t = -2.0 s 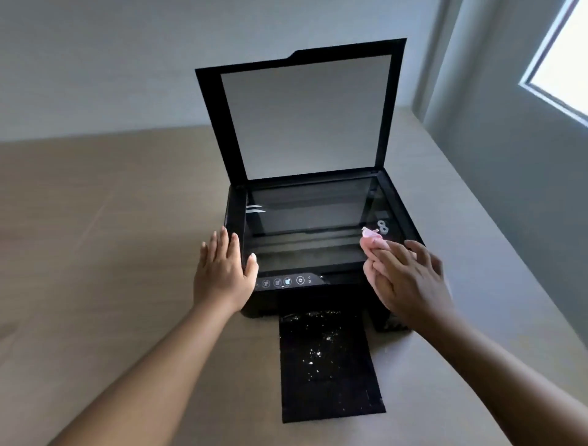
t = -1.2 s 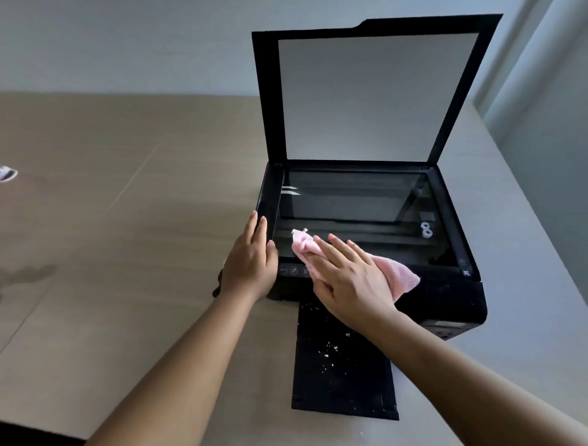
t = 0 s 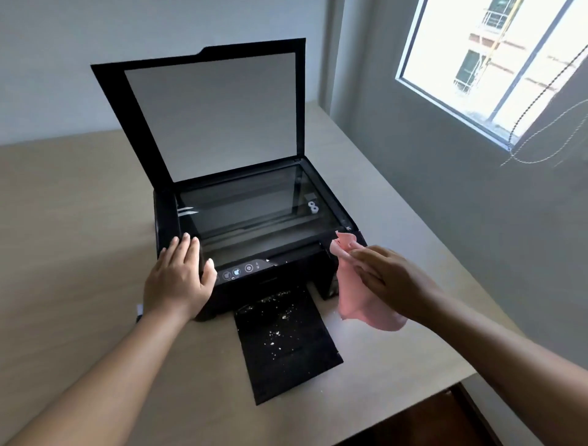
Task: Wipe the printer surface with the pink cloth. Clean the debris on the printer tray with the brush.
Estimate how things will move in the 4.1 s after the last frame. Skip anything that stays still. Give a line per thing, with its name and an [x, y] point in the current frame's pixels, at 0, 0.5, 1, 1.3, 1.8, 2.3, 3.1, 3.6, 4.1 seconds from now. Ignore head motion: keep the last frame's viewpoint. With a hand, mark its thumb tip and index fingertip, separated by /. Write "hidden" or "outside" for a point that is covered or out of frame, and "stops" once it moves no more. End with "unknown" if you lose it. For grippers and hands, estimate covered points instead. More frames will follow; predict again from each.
pink cloth: [358, 290] [358, 320] [379, 327] stops
small black brush with white bristles: [140, 313] [140, 313] [140, 313] [140, 313] [136, 343] [301, 298] [266, 303] [244, 321] [252, 321]
left hand: [208, 264]/[192, 247] [239, 283]/[210, 264] [182, 391]/[140, 372] outside/[110, 444] [126, 445]/[101, 428] [180, 381]/[157, 361] stops
right hand: [361, 269]/[348, 257] [375, 319]/[359, 300] [279, 355]/[271, 349] [176, 375]/[169, 359] [148, 358]/[149, 350] [305, 305]/[307, 302] [268, 308]/[267, 302] [253, 318]/[250, 310] [254, 320]/[253, 316]

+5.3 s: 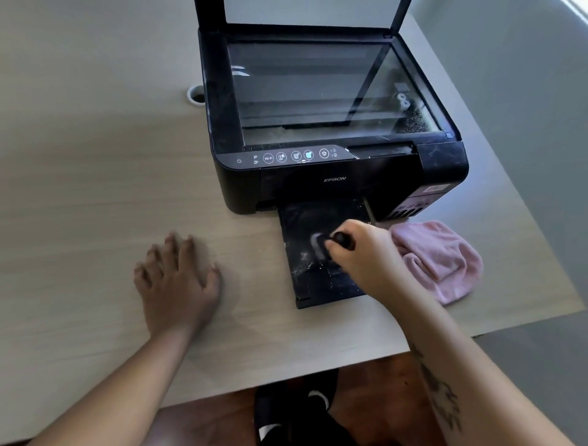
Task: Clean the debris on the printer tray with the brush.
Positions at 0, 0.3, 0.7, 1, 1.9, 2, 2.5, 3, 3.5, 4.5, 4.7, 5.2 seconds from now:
small black brush with white bristles: [331, 243] [334, 241] [351, 213] [373, 208] [365, 238] [330, 255] [293, 268] [320, 249] [304, 246] [388, 275] [372, 287] [384, 275]
left hand: [213, 267]/[188, 243] [212, 268]/[187, 244] [212, 268]/[187, 243] [212, 268]/[188, 245] [213, 268]/[188, 243] [213, 267]/[188, 243] [212, 267]/[188, 242] [212, 267]/[188, 242] [213, 267]/[189, 242] [250, 206]/[220, 159] [283, 179]/[271, 124] [304, 161]/[290, 110]
right hand: [333, 233]/[343, 240] [338, 235]/[344, 240] [363, 213]/[363, 211] [366, 208]/[369, 210] [361, 241]/[371, 249] [332, 256]/[341, 260] [309, 259]/[314, 257] [315, 253]/[318, 252] [304, 240]/[313, 244] [383, 270]/[390, 282] [373, 278]/[383, 291] [381, 274]/[384, 277]

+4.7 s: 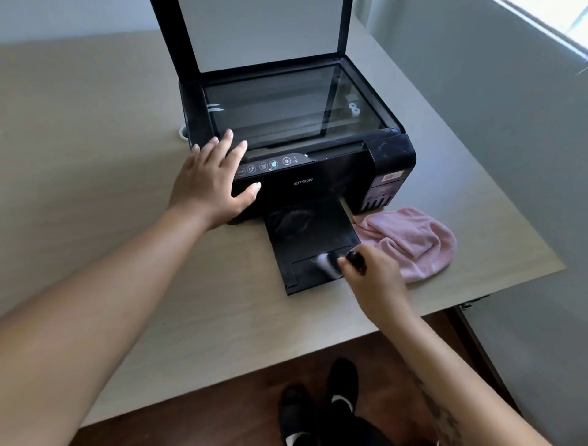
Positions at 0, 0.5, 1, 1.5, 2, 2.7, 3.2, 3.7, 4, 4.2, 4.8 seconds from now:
small black brush with white bristles: [338, 263] [350, 251] [326, 258] [304, 259] [332, 211] [277, 214] [246, 239] [310, 229] [321, 244] [321, 266] [343, 236]
left hand: [255, 186]/[242, 145] [271, 169]/[256, 131] stops
right hand: [344, 259]/[354, 268] [352, 255]/[355, 257] [331, 267]/[340, 267] [318, 263]/[325, 265] [335, 214]/[343, 222] [285, 222]/[286, 215] [245, 243]/[255, 246] [317, 231]/[322, 233] [330, 247]/[337, 251] [333, 264]/[344, 268] [346, 233]/[353, 245]

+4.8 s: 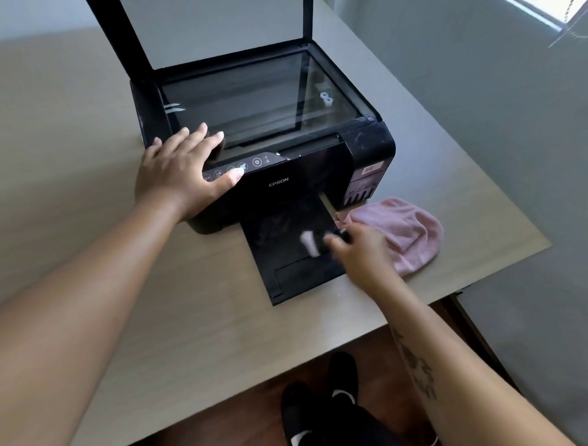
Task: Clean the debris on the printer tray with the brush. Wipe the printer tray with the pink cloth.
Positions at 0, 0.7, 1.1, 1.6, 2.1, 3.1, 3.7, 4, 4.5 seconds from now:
pink cloth: [399, 234] [399, 234] [399, 234] [399, 234] [399, 234] [375, 241] [344, 236] [300, 221] [311, 225]
small black brush with white bristles: [322, 241] [318, 197] [306, 219] [232, 243] [158, 235] [138, 230] stops
left hand: [238, 170]/[219, 131] [238, 169]/[218, 129] [238, 170]/[220, 131] [163, 226]/[129, 201] [129, 321]/[117, 311] [263, 234]/[243, 209] [235, 176]/[237, 139] [236, 172]/[237, 133] [236, 171]/[237, 133]
right hand: [327, 232]/[337, 244] [319, 191]/[322, 191] [315, 230]/[313, 212] [243, 262]/[240, 243] [151, 245]/[150, 223] [370, 262]/[384, 219] [345, 216]/[357, 205] [295, 224]/[295, 212] [269, 220]/[272, 214]

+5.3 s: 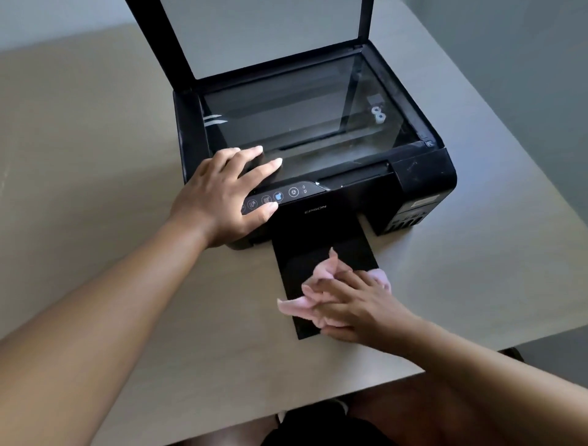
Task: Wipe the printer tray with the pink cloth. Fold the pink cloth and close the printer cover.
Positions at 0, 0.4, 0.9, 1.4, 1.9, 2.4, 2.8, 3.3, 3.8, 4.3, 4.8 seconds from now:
pink cloth: [329, 287] [308, 259] [348, 242] [355, 245] [305, 277] [321, 288] [331, 280] [247, 274] [6, 341] outside [103, 347]
left hand: [272, 201]/[274, 159] [272, 203]/[272, 158] [271, 203]/[272, 158] [272, 203]/[273, 158] [273, 205]/[273, 158] [272, 210]/[271, 165] [296, 301]/[294, 293] [112, 269]/[112, 276] outside outside [37, 426]/[29, 432]
right hand: [323, 322]/[316, 312] [293, 276]/[280, 249] [312, 247]/[315, 229] [348, 260]/[348, 240] [306, 312]/[280, 292] [347, 343]/[350, 245] [375, 294]/[376, 286] [286, 264]/[288, 245] [19, 323]/[6, 311] outside [163, 332]/[164, 333]

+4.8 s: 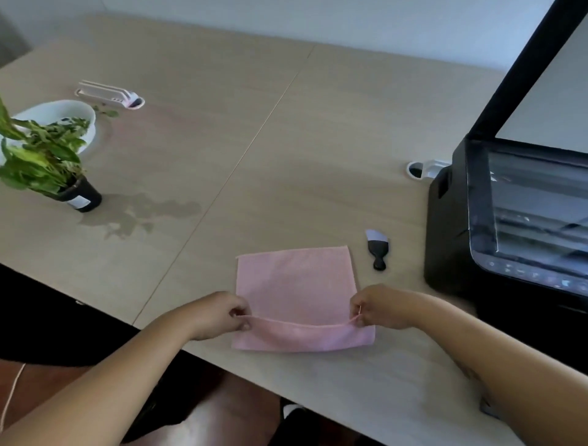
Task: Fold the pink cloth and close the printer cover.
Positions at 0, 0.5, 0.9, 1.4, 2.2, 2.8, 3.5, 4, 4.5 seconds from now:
pink cloth: [300, 299] [292, 281] [256, 288] [289, 276] [307, 259] stops
printer scanner cover: [547, 92] [547, 92] [547, 92] [547, 92] [547, 92] [547, 92] [534, 106] [522, 158] [483, 217]
left hand: [247, 328]/[245, 329] [250, 281]/[243, 260] [230, 269]/[226, 254] [287, 296]/[289, 261] [370, 270]/[370, 264] [550, 258]/[537, 201] outside outside [587, 261]/[544, 217]
right hand: [358, 321]/[353, 321] [342, 283]/[346, 286] [267, 279]/[269, 269] [306, 302]/[326, 276] [439, 335]/[441, 341] outside outside outside outside

